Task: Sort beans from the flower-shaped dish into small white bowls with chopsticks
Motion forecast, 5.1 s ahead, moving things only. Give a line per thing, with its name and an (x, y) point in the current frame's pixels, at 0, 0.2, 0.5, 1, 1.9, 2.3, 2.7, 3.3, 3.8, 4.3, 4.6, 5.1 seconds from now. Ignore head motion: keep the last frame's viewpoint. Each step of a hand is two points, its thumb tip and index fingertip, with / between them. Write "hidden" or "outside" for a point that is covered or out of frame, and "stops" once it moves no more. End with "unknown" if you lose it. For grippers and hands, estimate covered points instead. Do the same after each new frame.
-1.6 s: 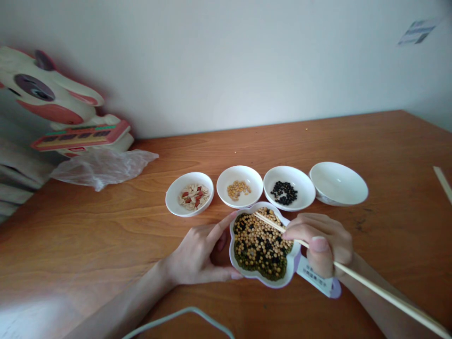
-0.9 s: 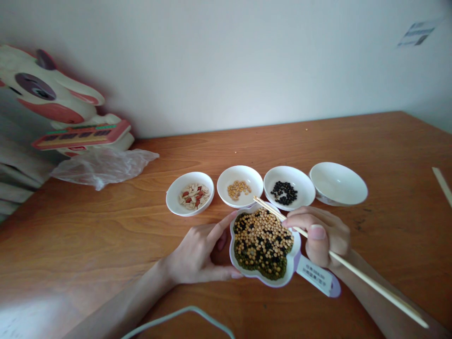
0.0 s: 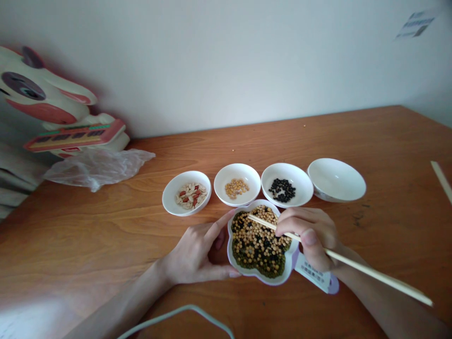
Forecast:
pair of wooden chopsticks: (340, 258) (330, 250) (331, 248) (327, 232) (339, 219) (337, 230) (327, 214) (304, 232) (309, 231) (310, 234) (313, 236) (314, 234)
right hand: (301, 235)/(278, 241) (291, 226)/(273, 237) (303, 229)/(275, 237) (293, 211)/(283, 233) (324, 189)/(296, 219) (299, 206)/(288, 230) (284, 198)/(281, 226) (306, 221)/(275, 237) (312, 218)/(276, 233) (305, 219)/(274, 234) (303, 220)/(274, 235) (317, 213)/(276, 235)

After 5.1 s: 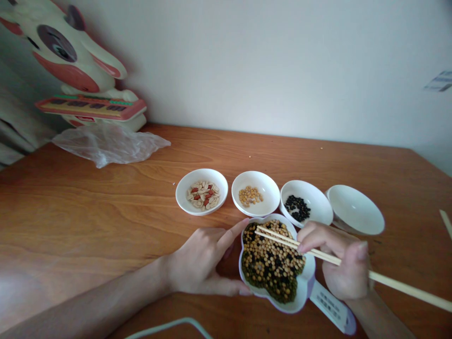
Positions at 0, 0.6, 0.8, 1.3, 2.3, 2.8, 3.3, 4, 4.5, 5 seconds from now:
pair of wooden chopsticks: (354, 268) (370, 259) (366, 259) (356, 256) (366, 238) (385, 258) (378, 274) (374, 276) (371, 260) (371, 251)
right hand: (363, 247)/(301, 258) (365, 225)/(311, 237) (356, 223)/(310, 236) (340, 223)/(307, 233) (366, 205)/(323, 229) (384, 228)/(322, 246) (330, 230)/(308, 247) (345, 240)/(312, 253) (370, 231)/(319, 249) (357, 218)/(311, 244)

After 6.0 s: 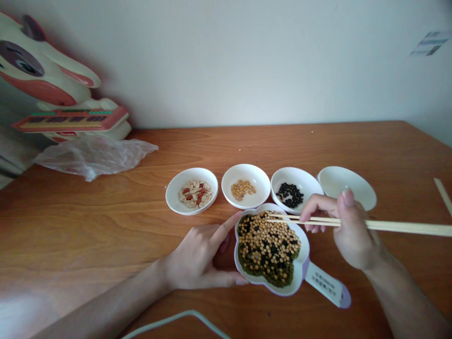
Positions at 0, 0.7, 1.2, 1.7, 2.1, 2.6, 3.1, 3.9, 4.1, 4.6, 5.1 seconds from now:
pair of wooden chopsticks: (359, 224) (366, 226) (363, 229) (357, 226) (361, 225) (358, 226) (352, 229) stops
right hand: (343, 193)/(304, 227) (397, 195)/(320, 223) (349, 193)/(304, 214) (339, 188)/(301, 211) (354, 189)/(306, 219) (353, 199)/(306, 235) (343, 204)/(300, 237) (341, 203)/(300, 236) (346, 203)/(301, 235) (327, 201)/(297, 234) (331, 202)/(299, 237)

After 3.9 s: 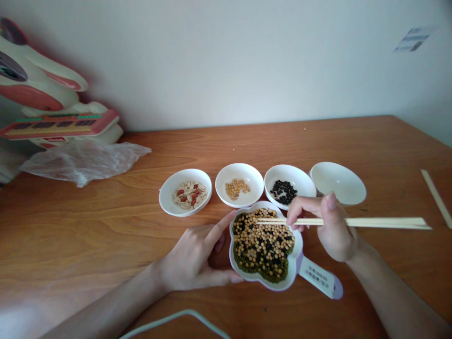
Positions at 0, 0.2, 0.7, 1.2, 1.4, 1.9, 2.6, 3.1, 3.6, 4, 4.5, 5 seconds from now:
pair of wooden chopsticks: (344, 222) (344, 223) (338, 222) (341, 223) (351, 229) (352, 236) (354, 221) (337, 221) (349, 230) (341, 229) (348, 240) (355, 247)
right hand: (329, 197)/(292, 231) (333, 197)/(293, 230) (316, 196)/(290, 230) (320, 197)/(292, 232) (329, 201)/(294, 235) (380, 213)/(306, 231) (344, 190)/(302, 223) (325, 196)/(290, 229) (326, 202)/(291, 234) (326, 208)/(290, 232) (323, 214)/(289, 238) (392, 239)/(303, 233)

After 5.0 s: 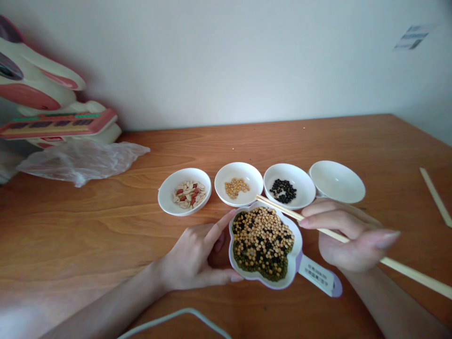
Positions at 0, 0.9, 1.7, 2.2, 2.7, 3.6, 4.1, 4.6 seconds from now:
pair of wooden chopsticks: (355, 245) (354, 240) (345, 235) (343, 245) (352, 258) (353, 248) (347, 252) (343, 248)
right hand: (391, 236)/(302, 231) (340, 210)/(295, 225) (329, 220)/(292, 235) (315, 231)/(289, 240) (358, 256)/(296, 247) (359, 238)/(297, 236) (330, 250)/(289, 242) (321, 235)/(288, 239)

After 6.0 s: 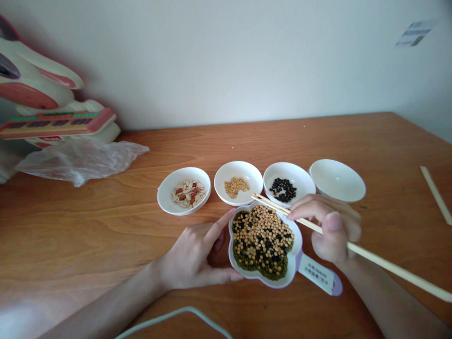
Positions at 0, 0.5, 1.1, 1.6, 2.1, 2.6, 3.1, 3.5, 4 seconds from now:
pair of wooden chopsticks: (352, 247) (353, 248) (355, 242) (352, 247) (357, 252) (353, 258) (348, 260) stops
right hand: (322, 217)/(289, 223) (333, 221)/(292, 225) (353, 245)/(309, 234) (336, 246)/(307, 236) (337, 245)/(305, 239) (397, 285)/(305, 241) (319, 236)/(286, 229) (320, 243)/(287, 229) (346, 261)/(292, 248)

